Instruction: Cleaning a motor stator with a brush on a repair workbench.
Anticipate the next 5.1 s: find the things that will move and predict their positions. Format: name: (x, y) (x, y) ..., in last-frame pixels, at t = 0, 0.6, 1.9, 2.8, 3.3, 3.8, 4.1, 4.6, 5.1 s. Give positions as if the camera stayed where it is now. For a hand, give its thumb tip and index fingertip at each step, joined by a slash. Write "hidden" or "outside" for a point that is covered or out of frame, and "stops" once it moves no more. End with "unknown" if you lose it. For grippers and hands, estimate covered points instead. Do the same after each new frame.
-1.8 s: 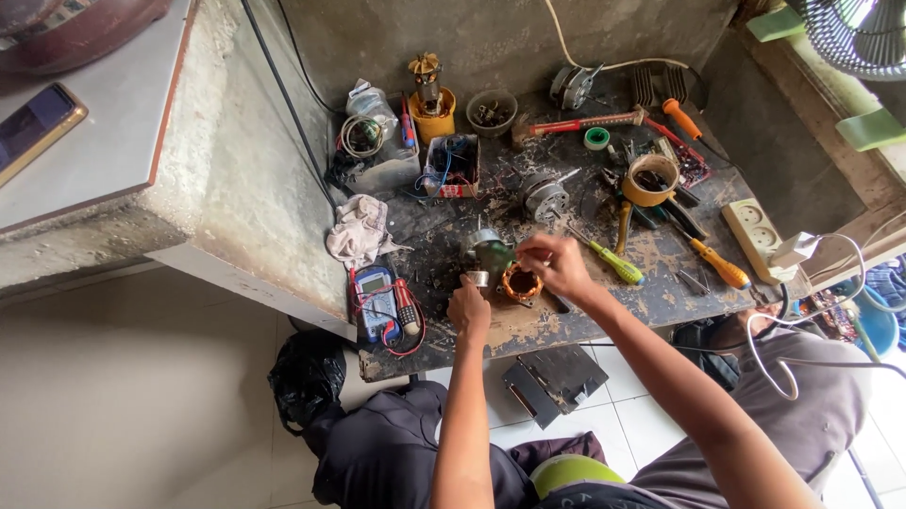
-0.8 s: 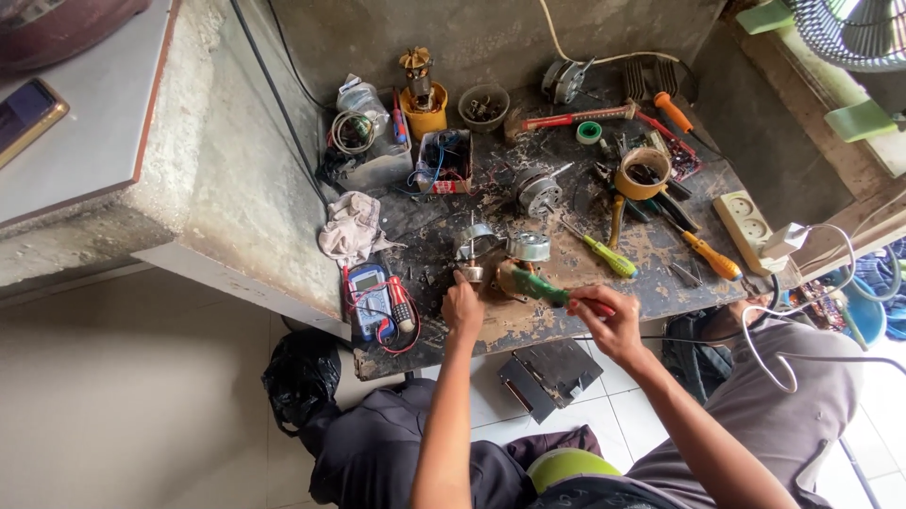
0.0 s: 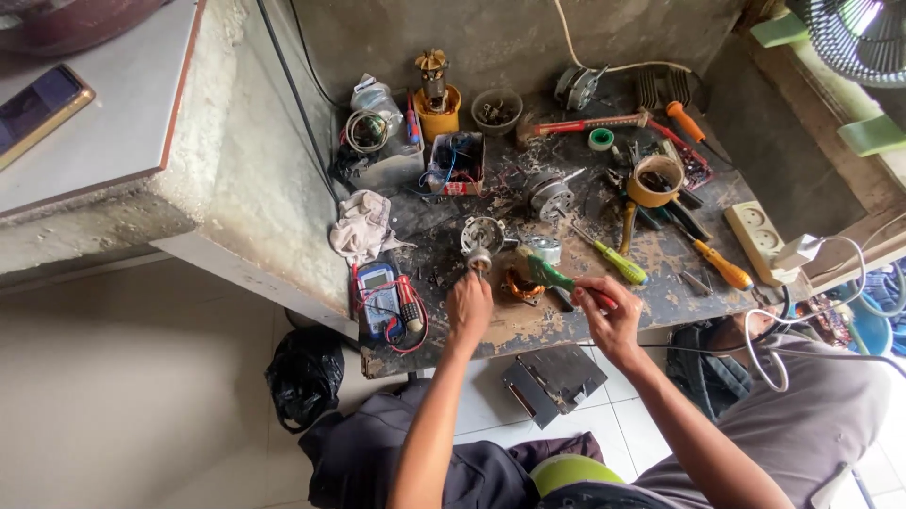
green paintbrush with red tip: (558, 279) (512, 253) (504, 262) (523, 241) (523, 239) (508, 261) (502, 272) (509, 258) (517, 248)
steel rotor with shaft: (478, 260) hidden hidden hidden (473, 273) (475, 286) (480, 290) (486, 267) (486, 272)
silver motor end cap: (483, 235) (493, 233) (500, 238) (502, 239) stops
left hand: (481, 283)/(482, 289) (472, 230)/(472, 242) (479, 239)/(474, 239) (481, 240)/(480, 244) (469, 293)/(468, 294) (480, 322)/(478, 319) (487, 323)/(483, 322) (493, 302)/(487, 300) (491, 306)/(485, 301)
right hand: (574, 289)/(571, 286) (523, 282)/(519, 283) (525, 281)/(518, 272) (539, 249)/(538, 242) (537, 258)/(535, 250) (525, 269)/(524, 262) (524, 284)/(519, 276) (532, 277)/(527, 270) (535, 261)/(533, 252)

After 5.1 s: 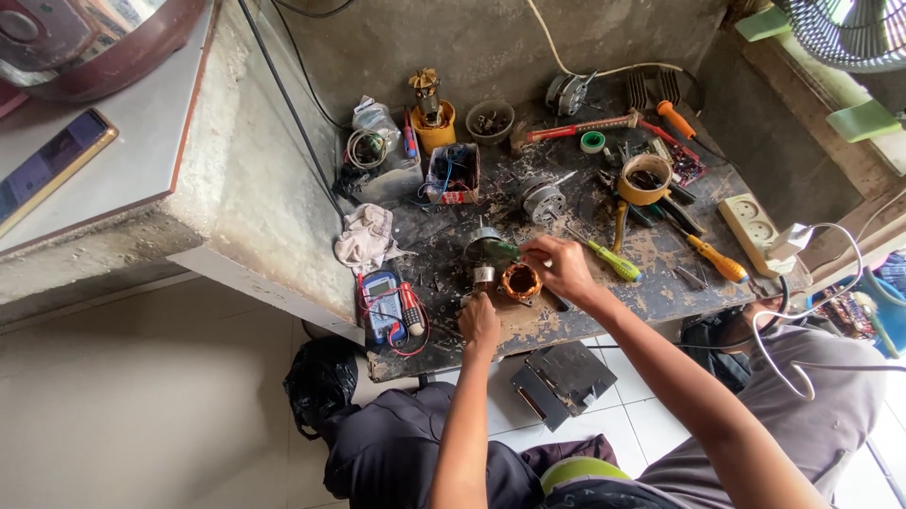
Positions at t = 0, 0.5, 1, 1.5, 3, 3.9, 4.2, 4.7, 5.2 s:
green paintbrush with red tip: (505, 250) (545, 257) (557, 275) (577, 241) (591, 275) (576, 312) (577, 299) (584, 289) (522, 266)
silver motor end cap: (534, 250) (534, 250) (534, 250) (534, 230) stops
left hand: (490, 308)/(485, 304) (517, 290)/(496, 276) (531, 295)/(506, 280) (528, 296)/(505, 277) (528, 297)/(506, 277) (518, 283)/(504, 282) (515, 278)/(503, 281) (529, 280)/(512, 281) (545, 307)/(538, 290)
right hand: (524, 262)/(521, 253) (567, 263)/(565, 254) (587, 281)/(587, 274) (601, 251)/(602, 246) (614, 275)/(612, 272) (610, 306)/(608, 304) (615, 292)/(611, 288) (611, 293)/(609, 288) (540, 265)/(538, 258)

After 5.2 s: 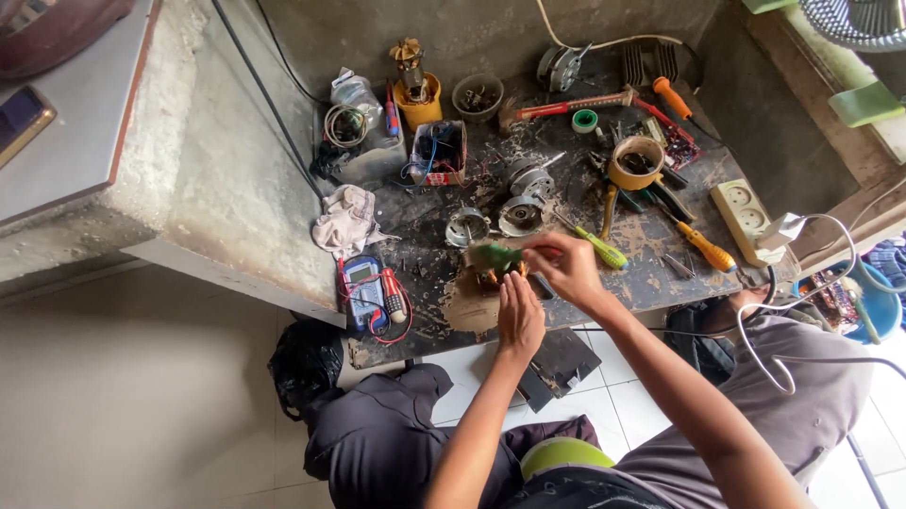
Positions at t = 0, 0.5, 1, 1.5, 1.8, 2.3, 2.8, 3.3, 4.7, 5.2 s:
green paintbrush with red tip: (504, 256) (506, 237) (560, 256) (558, 258) (585, 255) (558, 276) (567, 267) (576, 270) (581, 255) (585, 246)
left hand: (529, 296)/(522, 279) (527, 299)/(521, 280) (518, 280)/(512, 278) (495, 258)/(495, 257) (485, 259)/(481, 264) (479, 262)/(475, 265) (476, 265)/(475, 270) (478, 266)/(478, 269) stops
right hand: (523, 255)/(521, 248) (523, 237)/(520, 228) (589, 252)/(585, 246) (581, 270)/(578, 264) (611, 258)/(607, 255) (583, 275)/(581, 269) (601, 275)/(596, 268) (608, 267)/(605, 261) (622, 248)/(620, 243) (618, 234)/(617, 225)

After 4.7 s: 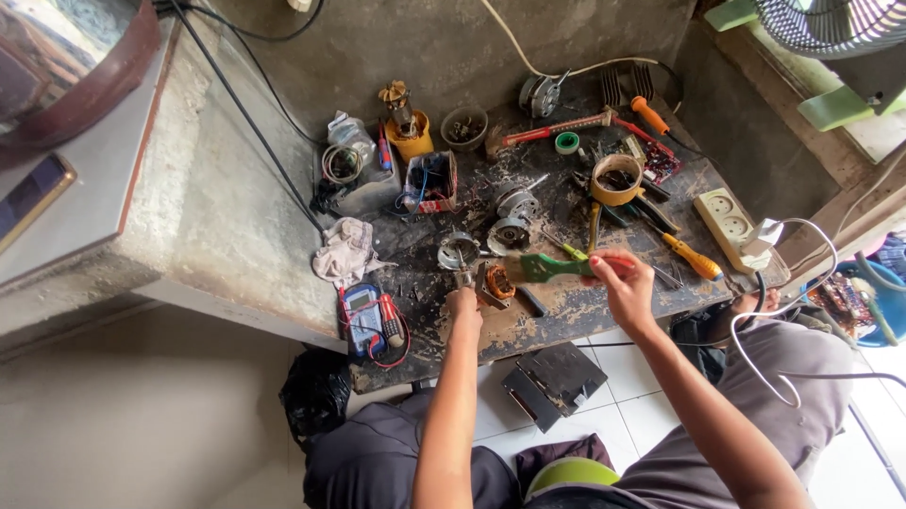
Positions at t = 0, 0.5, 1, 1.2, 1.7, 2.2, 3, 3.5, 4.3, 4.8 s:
green paintbrush with red tip: (555, 267) (561, 259) (576, 242) (576, 241) (549, 293) (561, 251) (550, 248) (549, 251) (554, 253) (559, 253)
left hand: (470, 287)/(470, 289) (474, 285)/(471, 288) (462, 291)/(463, 296) (463, 290)/(463, 296) (479, 266)/(477, 266) (503, 283)/(499, 281) (512, 292)/(473, 269) (513, 291)/(475, 268) (511, 291)/(475, 270) (502, 301)/(482, 262)
right hand: (593, 258)/(591, 254) (591, 245)/(589, 237) (613, 228)/(609, 225) (605, 231)/(604, 226) (574, 275)/(568, 273) (606, 235)/(600, 232) (597, 236)/(590, 236) (588, 242)/(579, 241) (598, 243)/(589, 240) (604, 242)/(596, 239)

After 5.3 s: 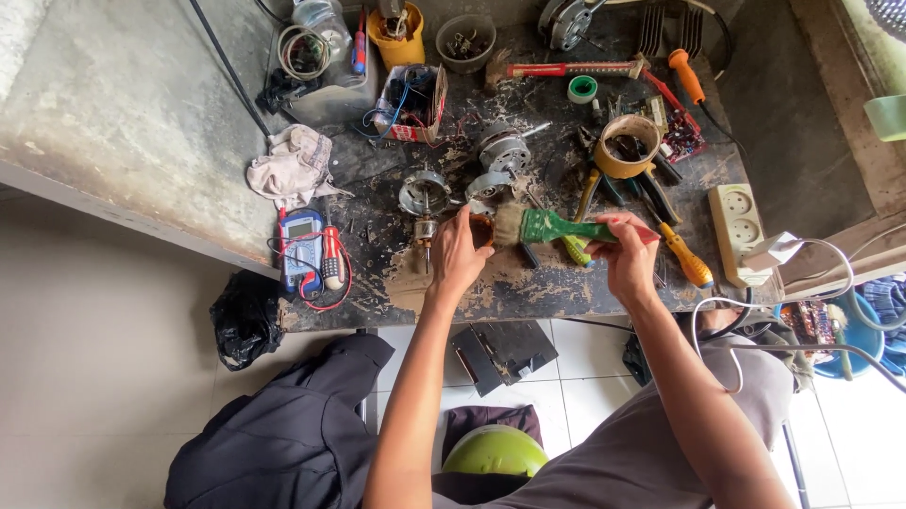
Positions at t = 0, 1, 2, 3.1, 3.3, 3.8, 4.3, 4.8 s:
left hand: (491, 249)/(467, 206) (482, 254)/(469, 209) (473, 246)/(470, 216) (479, 251)/(472, 219) stops

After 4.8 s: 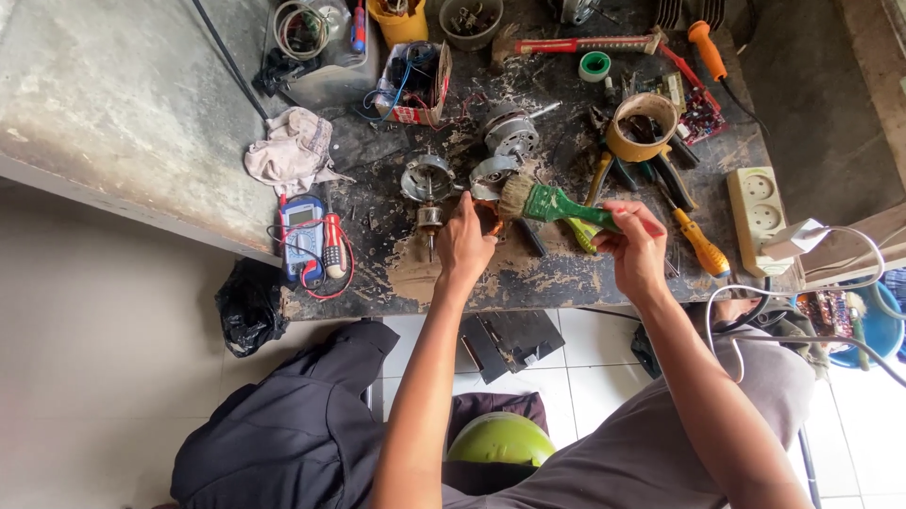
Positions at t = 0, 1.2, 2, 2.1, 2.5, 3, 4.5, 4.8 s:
green paintbrush with red tip: (561, 206) (556, 208) (548, 237) (547, 219) (548, 225) (556, 213) (558, 209) (546, 219)
left hand: (484, 238)/(463, 197) (494, 238)/(459, 203) (495, 236)/(453, 217) stops

